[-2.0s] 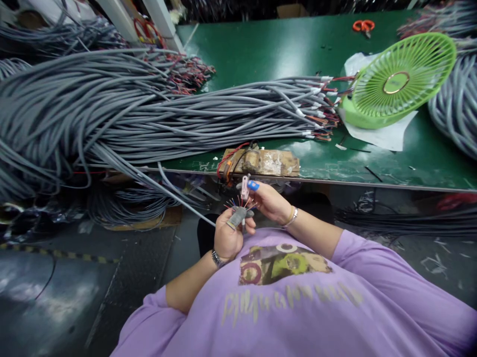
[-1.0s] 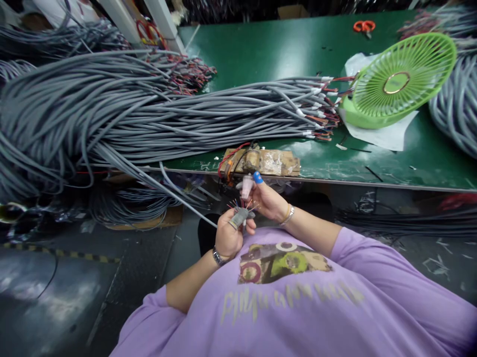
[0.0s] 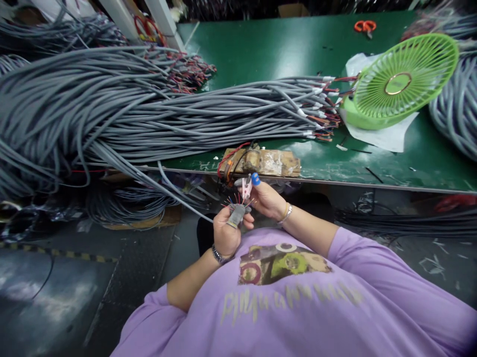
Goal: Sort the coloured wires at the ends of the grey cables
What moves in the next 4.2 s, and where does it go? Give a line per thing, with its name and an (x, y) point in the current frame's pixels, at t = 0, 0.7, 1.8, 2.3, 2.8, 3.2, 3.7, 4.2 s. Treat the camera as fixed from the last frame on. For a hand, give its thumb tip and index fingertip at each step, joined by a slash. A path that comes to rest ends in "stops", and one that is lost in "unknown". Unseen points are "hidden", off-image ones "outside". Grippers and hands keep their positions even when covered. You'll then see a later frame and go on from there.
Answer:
left hand: (242, 207)/(246, 211) (239, 213)/(243, 215) (241, 212)/(246, 215) (238, 214)/(242, 212) (241, 214)/(244, 213) (242, 218)/(244, 221) (254, 219)/(252, 228) (249, 213)/(252, 221)
right hand: (253, 170)/(242, 187) (250, 175)/(242, 185) (255, 170)/(244, 190) (254, 173)/(243, 190) (252, 170)/(241, 185) (252, 199)/(250, 204) (245, 210)/(247, 211) (244, 210)/(248, 209)

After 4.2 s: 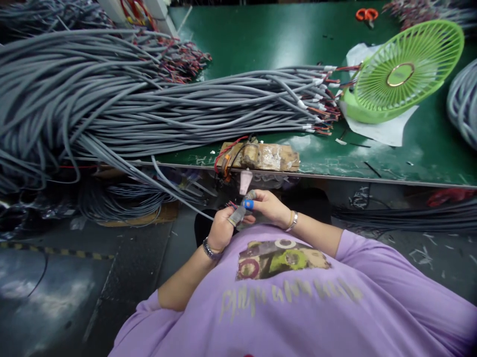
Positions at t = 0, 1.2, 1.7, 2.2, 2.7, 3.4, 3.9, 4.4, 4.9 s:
left hand: (247, 209)/(250, 216) (243, 208)/(250, 211) (242, 206)/(248, 210) (237, 207)/(247, 210) (242, 203)/(249, 207) (243, 204)/(249, 208) (241, 208)/(248, 212) (245, 205)/(253, 212) (247, 203)/(253, 210)
right hand: (243, 205)/(246, 204) (250, 171)/(242, 187) (247, 166)/(241, 179) (245, 176)/(239, 181) (248, 167)/(240, 184) unknown

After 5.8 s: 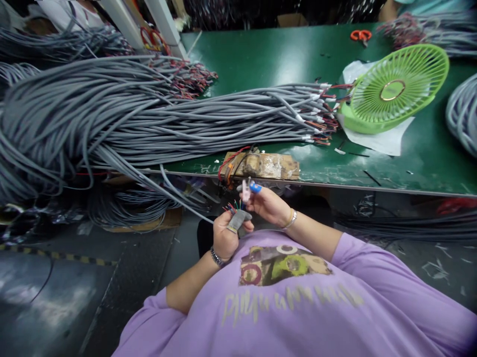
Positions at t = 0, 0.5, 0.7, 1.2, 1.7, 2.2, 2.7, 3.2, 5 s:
right hand: (249, 182)/(243, 190) (246, 210)/(244, 212) (246, 211)/(246, 212) (247, 218)/(249, 218) (249, 178)/(244, 192) (255, 177)/(247, 193) (249, 184)/(247, 193) (251, 174)/(243, 189) (292, 155)/(289, 156)

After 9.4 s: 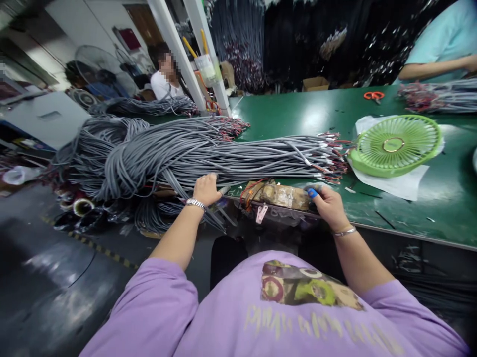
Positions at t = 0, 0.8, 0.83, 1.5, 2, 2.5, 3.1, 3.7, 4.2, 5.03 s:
bunch of grey cables with coloured wire ends: hidden hidden hidden (183, 144) (251, 187) (152, 108) (289, 259) (211, 263) (225, 265) (227, 265)
left hand: (224, 188)/(215, 178) (222, 200)/(222, 180) (220, 199)/(222, 180) (187, 147)/(188, 144) (244, 191)/(248, 188) (184, 85)/(176, 92) (274, 262)/(287, 255) (236, 265)/(245, 271) (258, 269)/(254, 270) (261, 259)/(265, 262)
right hand: (309, 191)/(304, 190) (309, 191)/(304, 190) (309, 191)/(304, 191) (307, 189)/(302, 190) (310, 189)/(306, 190) (309, 189)/(305, 190) (312, 188)/(313, 192) (310, 192)/(311, 196) (247, 255)/(250, 250) (255, 257)/(258, 257)

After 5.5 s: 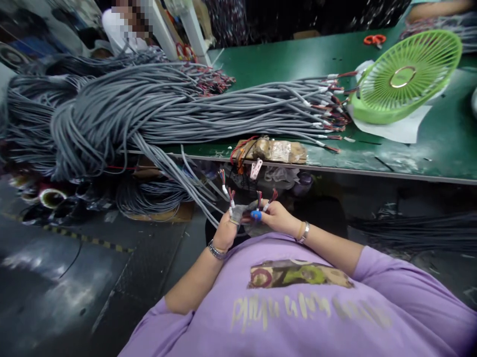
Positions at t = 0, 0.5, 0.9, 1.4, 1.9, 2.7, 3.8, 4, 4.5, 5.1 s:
bunch of grey cables with coloured wire ends: (215, 221) (223, 222) (224, 221) (227, 216) (219, 210) (218, 197) stops
right hand: (250, 217)/(248, 216) (251, 214)/(251, 209) (260, 202)/(260, 200) (262, 201)/(265, 198) (253, 195)/(257, 196) (253, 200)/(257, 202) (264, 173)/(262, 184) (261, 165)/(254, 179) (258, 157)/(251, 168) (264, 162)/(253, 179)

